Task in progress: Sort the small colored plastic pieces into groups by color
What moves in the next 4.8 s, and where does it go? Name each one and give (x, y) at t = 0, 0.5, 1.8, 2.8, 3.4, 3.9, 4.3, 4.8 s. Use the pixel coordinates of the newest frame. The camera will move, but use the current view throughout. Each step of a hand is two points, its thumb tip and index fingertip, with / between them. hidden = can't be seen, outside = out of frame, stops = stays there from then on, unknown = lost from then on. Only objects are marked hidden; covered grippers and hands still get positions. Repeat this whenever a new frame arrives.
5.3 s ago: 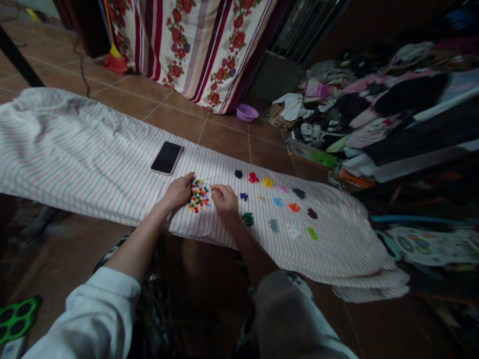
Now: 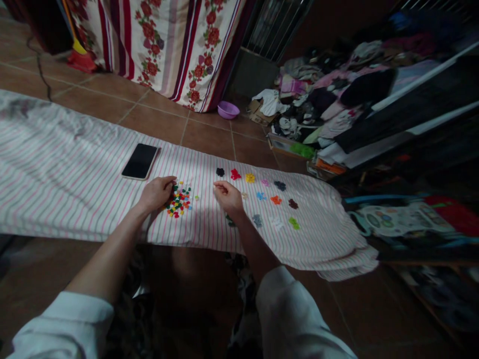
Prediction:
small beige plastic piece: (214, 184) (246, 197) hidden hidden hidden hidden hidden hidden
small beige plastic piece: hidden hidden hidden hidden (201, 194) (235, 191) (244, 195) (243, 194)
right hand: (215, 189)/(212, 186) (250, 199)/(247, 196) (228, 198)/(224, 198) (200, 199)/(197, 200) (204, 198)/(201, 197) (238, 195)/(233, 193) (246, 197)/(244, 198) (246, 197)/(242, 196)

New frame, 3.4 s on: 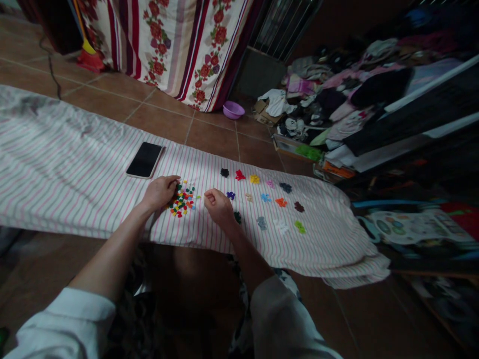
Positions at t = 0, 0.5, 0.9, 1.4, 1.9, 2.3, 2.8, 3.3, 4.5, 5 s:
small beige plastic piece: (205, 194) (239, 192) (249, 196) (248, 195) hidden hidden hidden hidden hidden hidden
small white plastic piece: hidden hidden hidden hidden hidden hidden hidden (195, 195) (259, 202) (288, 227)
right hand: (208, 198)/(204, 197) (242, 196)/(238, 194) (251, 199)/(248, 199) (251, 199)/(246, 198) (250, 198)/(244, 197) (232, 194)/(225, 193) (200, 199)/(194, 198) (197, 197)/(193, 197) (260, 207)/(261, 204) (291, 232)/(288, 229)

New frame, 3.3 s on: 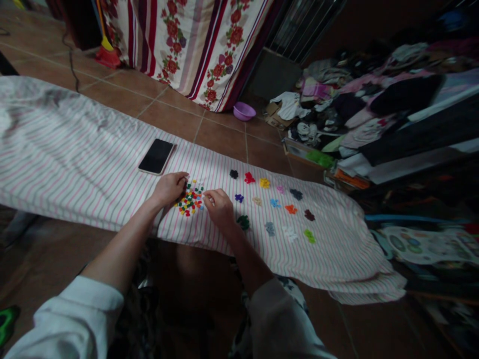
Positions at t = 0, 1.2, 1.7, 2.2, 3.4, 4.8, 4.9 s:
small white plastic piece: (204, 194) (270, 207) (297, 236) (291, 232) hidden hidden hidden
right hand: (206, 197)/(202, 197) (270, 213)/(271, 210) (300, 241)/(297, 237) (294, 238)/(289, 232) (256, 236)/(248, 225) (210, 201)/(206, 198) (211, 201)/(207, 198)

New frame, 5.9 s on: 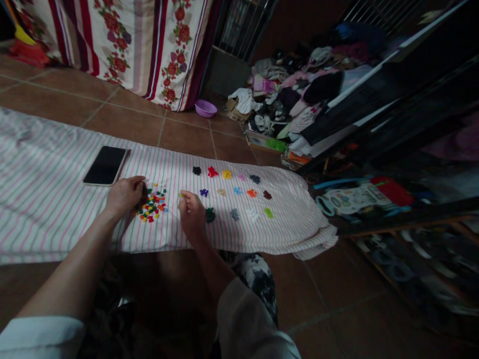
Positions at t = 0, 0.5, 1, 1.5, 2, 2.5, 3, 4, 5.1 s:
small lime green plastic piece: (182, 196) (260, 205) (272, 213) hidden hidden hidden hidden hidden hidden
small dark green plastic piece: hidden hidden hidden hidden hidden hidden hidden (152, 197) (206, 209)
left hand: (141, 182)/(144, 179) (141, 183)/(143, 181) (141, 184)/(144, 181) (139, 184)/(144, 180) (128, 185)/(135, 180) (131, 186)/(139, 182) stops
right hand: (184, 198)/(180, 192) (260, 208)/(259, 204) (275, 213)/(272, 213) (277, 214)/(274, 212) (245, 202)/(247, 196) (162, 205)/(156, 201) (156, 205)/(148, 203) (157, 202)/(149, 200) (206, 213)/(202, 208)

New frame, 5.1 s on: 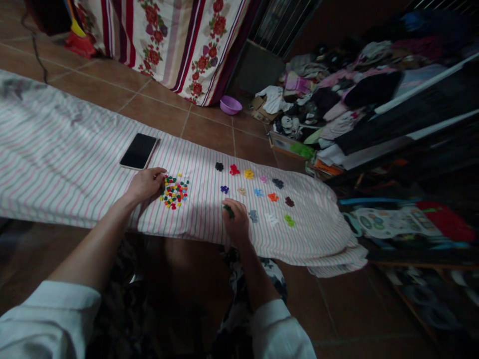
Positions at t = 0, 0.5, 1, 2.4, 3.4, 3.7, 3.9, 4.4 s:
right hand: (226, 210)/(222, 204) (225, 210)/(219, 205) (214, 200)/(208, 194) (216, 200)/(214, 190) (219, 203)/(214, 195) (201, 186)/(193, 179) (195, 180)/(187, 175) (191, 178)/(186, 176)

